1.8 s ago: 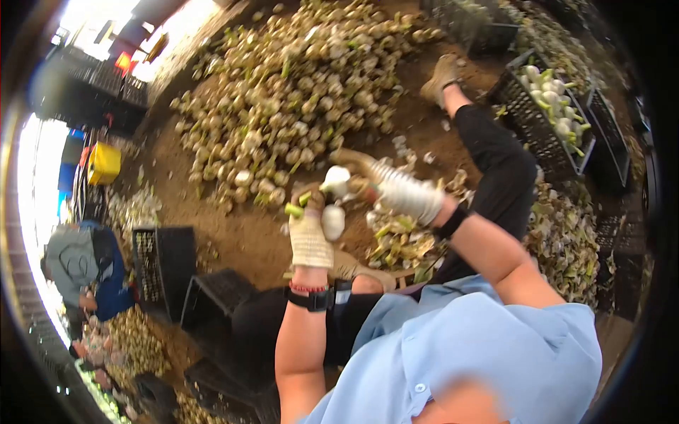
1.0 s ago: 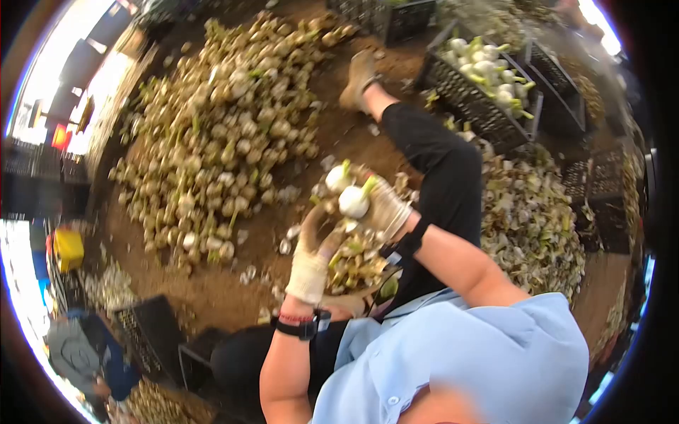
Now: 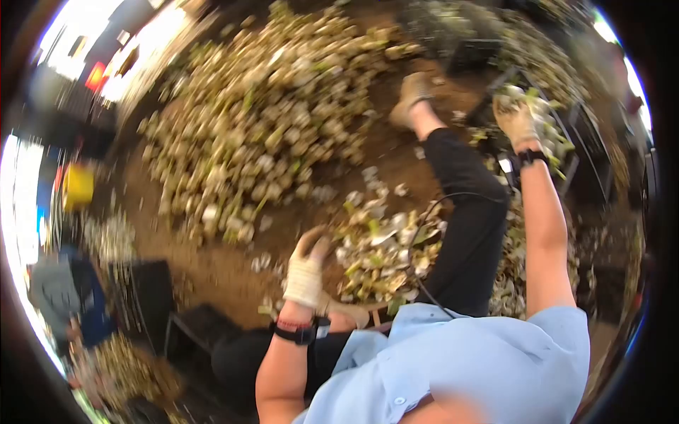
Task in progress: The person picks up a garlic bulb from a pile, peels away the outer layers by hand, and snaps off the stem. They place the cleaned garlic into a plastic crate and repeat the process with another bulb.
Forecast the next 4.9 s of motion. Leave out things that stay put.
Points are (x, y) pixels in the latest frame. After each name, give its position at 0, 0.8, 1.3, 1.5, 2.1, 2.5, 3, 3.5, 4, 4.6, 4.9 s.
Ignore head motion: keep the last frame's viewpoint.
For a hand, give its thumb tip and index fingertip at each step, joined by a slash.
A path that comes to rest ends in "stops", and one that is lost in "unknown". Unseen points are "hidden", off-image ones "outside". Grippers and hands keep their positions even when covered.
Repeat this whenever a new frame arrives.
garlic bulb with thin stem: hidden (288, 193) (265, 255) (266, 269) (282, 278) (293, 263) (289, 263) (289, 270) (284, 267) (275, 253) (273, 262)
left hand: (324, 242)/(324, 231) (254, 253)/(251, 243) (278, 267)/(255, 246) (282, 278)/(258, 265) (294, 285)/(272, 273) (299, 281)/(279, 268) (276, 268)/(272, 254) (275, 274)/(275, 268) (284, 282)/(281, 272) (255, 264)/(261, 254) (256, 247)/(263, 248)
right hand: (509, 95)/(502, 92) (289, 200)/(285, 190) (285, 250)/(274, 236) (269, 263)/(259, 251) (290, 269)/(274, 263) (294, 263)/(293, 255) (307, 269)/(302, 256) (331, 248)/(326, 232) (303, 266)/(303, 254) (306, 257)/(291, 245) (303, 192)/(313, 186)

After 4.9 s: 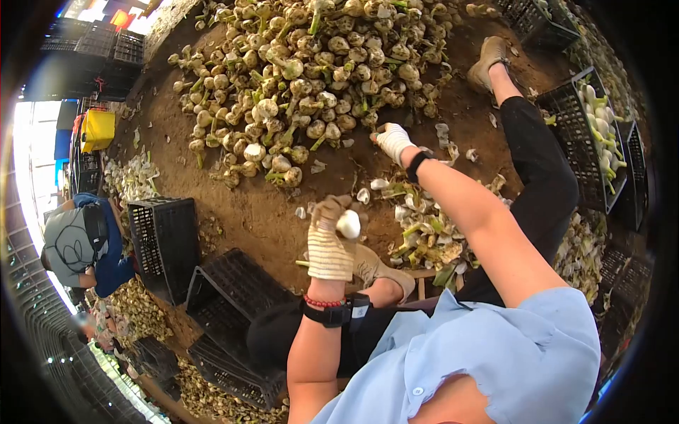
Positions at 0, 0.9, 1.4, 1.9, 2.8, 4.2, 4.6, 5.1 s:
garlic bulb with thin stem: (348, 224) (364, 259) (366, 275) (361, 273) (353, 267) (356, 262) (348, 266) (331, 275)
garlic bulb with dry stem: (378, 136) (366, 217) (382, 246) (377, 244) (373, 238) (371, 224) (369, 226) (359, 236)
left hand: (329, 204)/(334, 205) (381, 236)/(356, 207) (393, 267)/(367, 238) (389, 265)/(361, 233) (344, 235)/(340, 230) (373, 245)/(367, 238) (371, 245)/(363, 239) (352, 256)/(345, 255)
right hand: (369, 138)/(378, 133) (409, 208)/(400, 184) (400, 240)/(382, 221) (398, 251)/(384, 222) (426, 240)/(413, 225) (397, 230)/(395, 214) (392, 231)/(389, 213) (429, 185)/(428, 176)

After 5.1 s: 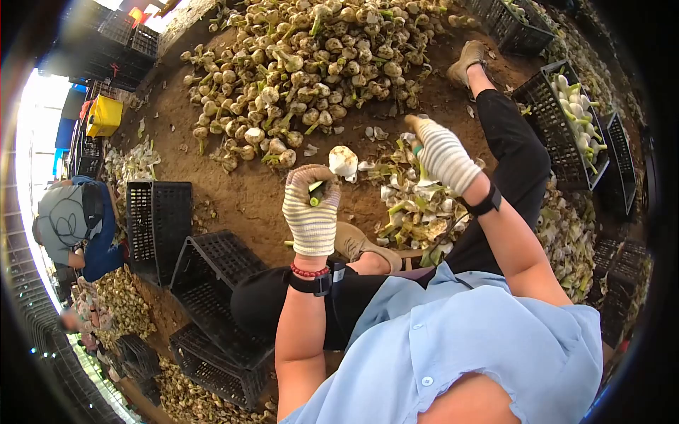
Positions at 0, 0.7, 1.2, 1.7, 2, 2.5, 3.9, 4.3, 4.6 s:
garlic bulb with thin stem: (317, 199) (347, 193) (336, 188) (359, 175) (434, 154) hidden hidden hidden hidden
garlic bulb with dry stem: (343, 161) (356, 153) (370, 158) (376, 143) (437, 131) outside hidden hidden hidden
garlic bulb with green stem: hidden hidden hidden hidden hidden hidden (344, 141) (359, 156) (356, 157)
left hand: (337, 184)/(330, 176) (353, 179)/(352, 167) (355, 179)/(348, 169) (360, 150)/(345, 141) (438, 136)/(419, 112) (405, 117)/(388, 103) (359, 160)/(335, 132) (374, 176)/(347, 146) (370, 177)/(346, 147)
right hand: (404, 136)/(404, 132) (379, 154)/(381, 143) (395, 154)/(383, 136) (419, 150)/(412, 133) (447, 126)/(430, 126) (525, 4)/(512, 4) (377, 127)/(359, 122) (373, 145)/(361, 137) (374, 151)/(363, 138)

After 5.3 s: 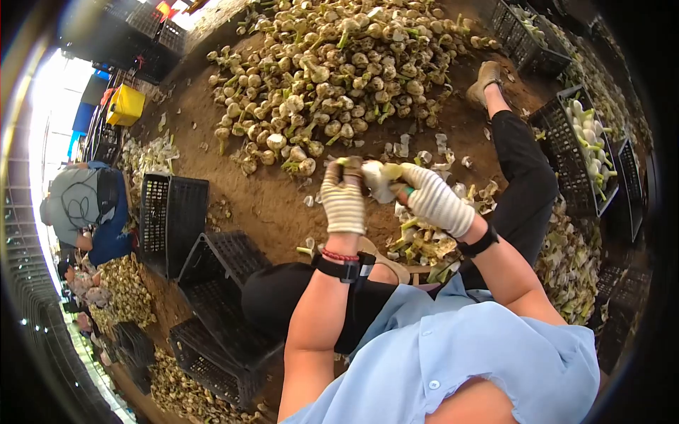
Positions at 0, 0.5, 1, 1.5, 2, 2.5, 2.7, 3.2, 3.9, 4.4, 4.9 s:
garlic bulb with green stem: (372, 173) (370, 164) (376, 163) (369, 158) (356, 157) (364, 175) (377, 174) (367, 192) (368, 206) (365, 204) (361, 207)
garlic bulb with long green stem: hidden hidden hidden hidden hidden (409, 130) (385, 144) (376, 169) (379, 179) (379, 174) (385, 157)
left hand: (356, 161)/(355, 159) (361, 172)/(358, 163) (360, 168)/(360, 160) (340, 157)/(353, 154) (328, 151)/(341, 151) (373, 167)/(365, 149) (386, 170)/(373, 138) (386, 181)/(372, 157) (384, 198)/(367, 168) (386, 200)/(367, 163) (361, 171)/(357, 165)
right hand: (400, 186)/(388, 176) (391, 170)/(385, 150) (400, 161)/(397, 150) (405, 169)/(394, 140) (420, 163)/(419, 153) (414, 118)/(418, 124) (402, 124)/(392, 134) (394, 157)/(381, 146) (388, 166)/(377, 163) (394, 168)/(385, 163) (400, 177)/(391, 170)

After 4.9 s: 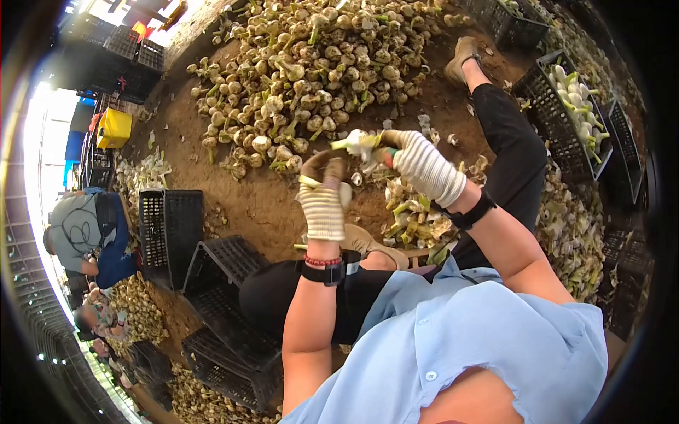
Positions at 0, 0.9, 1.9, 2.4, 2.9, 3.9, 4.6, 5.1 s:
garlic bulb with green stem: (342, 194) (341, 192) (341, 188) (340, 192) (340, 179) (351, 195) (363, 196) (368, 182)
garlic bulb with long green stem: (359, 142) (360, 156) (354, 160) (359, 160) (363, 177) (365, 153) (377, 153) (378, 149)
left hand: (336, 159)/(333, 154) (360, 172)/(355, 160) (368, 176)/(348, 147) (369, 181)/(353, 151) (349, 153)/(343, 150) (361, 169)/(354, 157) (361, 173)/(362, 162) (365, 159)/(360, 148)
right hand: (375, 159)/(366, 154) (376, 157)/(376, 152) (377, 157)/(366, 143) (377, 155)/(367, 148) (385, 167)/(379, 158) (394, 148)/(383, 128) (397, 167)/(372, 128) (399, 153)/(388, 123)

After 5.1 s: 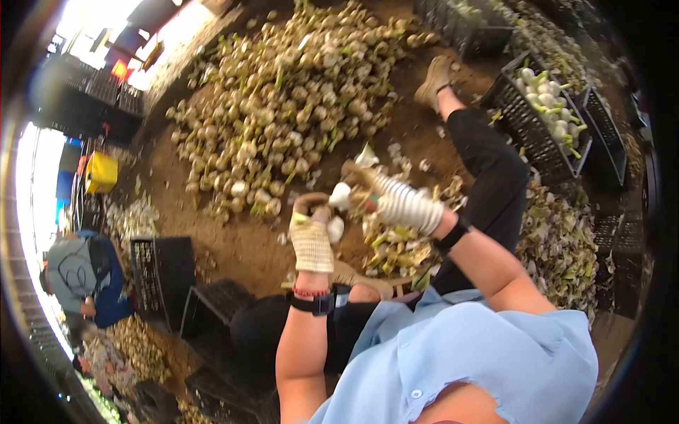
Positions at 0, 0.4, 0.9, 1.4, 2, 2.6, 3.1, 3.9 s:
garlic bulb with green stem: (334, 229) (422, 137) hidden hidden hidden hidden hidden hidden
garlic bulb with long green stem: (341, 196) (424, 118) hidden hidden hidden hidden hidden hidden
garlic bulb with thick stem: hidden hidden hidden hidden (335, 135) (321, 197) (328, 208) (318, 207)
left hand: (329, 208)/(324, 197) (389, 183)/(372, 161) (344, 189)/(336, 179) (305, 194)/(303, 190) (310, 194)/(308, 190) (333, 214)/(312, 188) (335, 223)/(316, 206) (305, 208)/(296, 198)
right hand: (357, 201)/(347, 170) (427, 103)/(414, 106) (407, 95)/(404, 98) (333, 147)/(326, 143) (333, 142)/(337, 139) (347, 163)/(324, 167) (333, 204)/(329, 184) (348, 209)/(336, 207)

